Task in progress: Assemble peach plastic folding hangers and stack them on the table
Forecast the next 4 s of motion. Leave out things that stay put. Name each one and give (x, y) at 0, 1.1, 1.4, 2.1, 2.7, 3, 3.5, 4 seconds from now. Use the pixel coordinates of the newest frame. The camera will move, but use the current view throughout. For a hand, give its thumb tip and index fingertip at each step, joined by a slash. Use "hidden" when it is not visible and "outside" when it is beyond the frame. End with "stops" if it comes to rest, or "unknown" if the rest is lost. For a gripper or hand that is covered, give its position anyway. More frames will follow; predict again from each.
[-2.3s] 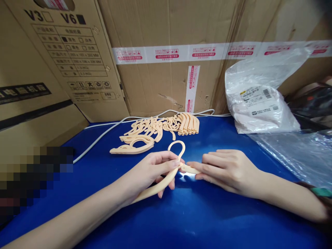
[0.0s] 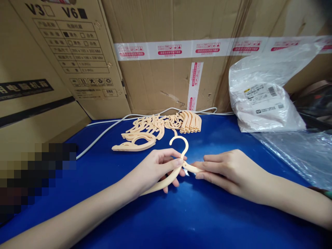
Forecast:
peach plastic folding hanger: (182, 164) (184, 169) (187, 169) (189, 170) (190, 171) (189, 172) (189, 170) (196, 164)
left hand: (188, 160)/(187, 162) (189, 167)/(190, 168) (190, 168)/(190, 171) (192, 169)/(191, 173) (192, 175)/(192, 175) (193, 190)/(196, 173) (183, 177)/(188, 168) (187, 184)/(195, 163)
right hand: (201, 175)/(191, 172) (202, 175)/(197, 170) (206, 168)/(200, 163) (201, 179)/(188, 167) (200, 180)/(187, 170) (200, 178)/(189, 168) (199, 178)/(187, 167) (200, 179)/(197, 165)

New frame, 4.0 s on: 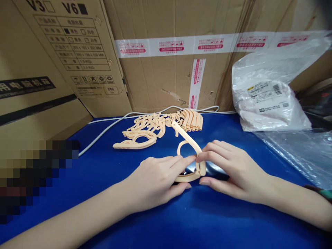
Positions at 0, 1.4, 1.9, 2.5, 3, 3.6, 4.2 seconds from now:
peach plastic folding hanger: (197, 163) (200, 156) (199, 156) (197, 154) (199, 153) (204, 155) (208, 151)
small peach hanger end piece: hidden hidden hidden hidden (164, 118) (162, 89) (175, 154)
left hand: (187, 183)/(195, 162) (176, 170)/(179, 172) (177, 171)/(180, 173) (170, 134)/(168, 137) (167, 120)/(158, 122) (164, 94)/(164, 96) (178, 155)/(173, 165)
right hand: (201, 178)/(197, 164) (208, 152)/(204, 151) (207, 152)/(203, 151) (199, 167)/(190, 160) (203, 168)/(201, 172) (206, 177)/(200, 179) (201, 175)/(194, 165)

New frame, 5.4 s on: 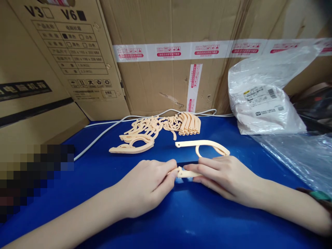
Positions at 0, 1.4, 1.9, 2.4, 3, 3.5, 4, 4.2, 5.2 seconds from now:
small peach hanger end piece: (177, 171) (176, 175) (172, 177) (173, 178) (174, 178) (176, 179) (177, 182) (177, 183) (173, 183)
left hand: (178, 171)/(170, 184) (178, 179)/(166, 180) (181, 185)/(167, 183) (182, 187)/(167, 185) (182, 186)/(168, 186) (180, 183)/(170, 185) (181, 181)/(169, 182) (181, 182)/(170, 183) (179, 183)/(169, 186)
right hand: (197, 178)/(186, 171) (195, 182)/(185, 178) (196, 182)/(187, 178) (197, 184)/(193, 184) (196, 185)/(191, 183) (195, 184)/(197, 185) (195, 183)/(202, 188) stops

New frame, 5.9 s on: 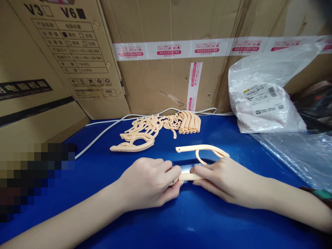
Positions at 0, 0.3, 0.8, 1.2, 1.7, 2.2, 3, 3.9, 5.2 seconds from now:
peach plastic folding hanger: (202, 159) (202, 159) (202, 159) (199, 151) (196, 150) (196, 157) (201, 162) stops
small peach hanger end piece: (174, 181) (174, 181) (172, 181) (167, 168) (164, 164) (165, 169) (172, 157) (183, 161) (182, 177)
left hand: (179, 179)/(168, 184) (180, 179)/(170, 183) (178, 179)/(168, 183) (173, 168)/(163, 172) (170, 163)/(160, 167) (171, 168)/(162, 172) (165, 168)/(176, 166) (169, 166)/(186, 167) (183, 188)/(184, 176)
right hand: (195, 182)/(202, 185) (196, 182)/(202, 185) (197, 181)/(201, 185) (199, 171)/(191, 166) (206, 155)/(203, 154) (202, 157)/(198, 159) (201, 152)/(194, 151) (201, 150)/(196, 147) (200, 152)/(196, 150)

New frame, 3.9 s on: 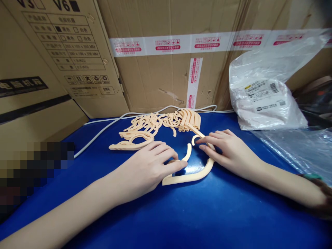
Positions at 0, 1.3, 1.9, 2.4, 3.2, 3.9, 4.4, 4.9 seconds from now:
peach plastic folding hanger: (203, 158) (203, 158) (196, 166) (194, 166) (181, 177) (173, 170) (168, 167) (167, 168)
small peach hanger end piece: (183, 159) (183, 175) hidden hidden (176, 159) (179, 158) stops
left hand: (169, 164)/(186, 165) (183, 187)/(184, 175) (181, 174)/(184, 172) (177, 167)/(181, 166) (178, 170)/(176, 152) (171, 160)/(175, 157) (169, 155)/(170, 156) (174, 156)/(170, 145)
right hand: (202, 148)/(197, 145) (201, 150)/(196, 148) (199, 161)/(197, 163) (199, 166)/(196, 166) (198, 210)/(185, 184) (198, 167)/(189, 158) (198, 169)/(190, 171) (200, 170)/(189, 169)

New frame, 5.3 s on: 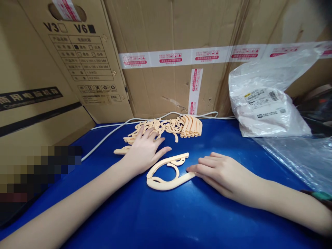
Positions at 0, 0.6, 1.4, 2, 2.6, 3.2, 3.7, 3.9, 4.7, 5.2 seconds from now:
peach plastic folding hanger: (167, 172) (167, 173) (175, 172) (175, 172) (168, 174) (170, 173) (170, 171) (168, 170) (173, 181) (173, 181)
small peach hanger end piece: hidden (153, 133) (187, 135) (193, 183) (180, 169) (184, 163) (187, 167) (187, 174) (191, 176) (196, 162)
left hand: (169, 148)/(164, 139) (170, 145)/(162, 140) (177, 160)/(183, 145) (182, 185)/(201, 176) (168, 156)/(173, 158) (168, 165)/(173, 164) (170, 160)/(170, 161) (167, 157)/(168, 158) (184, 182)/(190, 169) (182, 198)/(182, 185)
right hand: (199, 174)/(189, 173) (199, 173)/(191, 174) (202, 172)/(190, 151) (204, 170)/(192, 150) (198, 186)/(194, 181) (202, 165)/(193, 165) (204, 160)/(195, 164) (201, 166)/(194, 170) (196, 180)/(191, 176) (200, 165)/(201, 166)

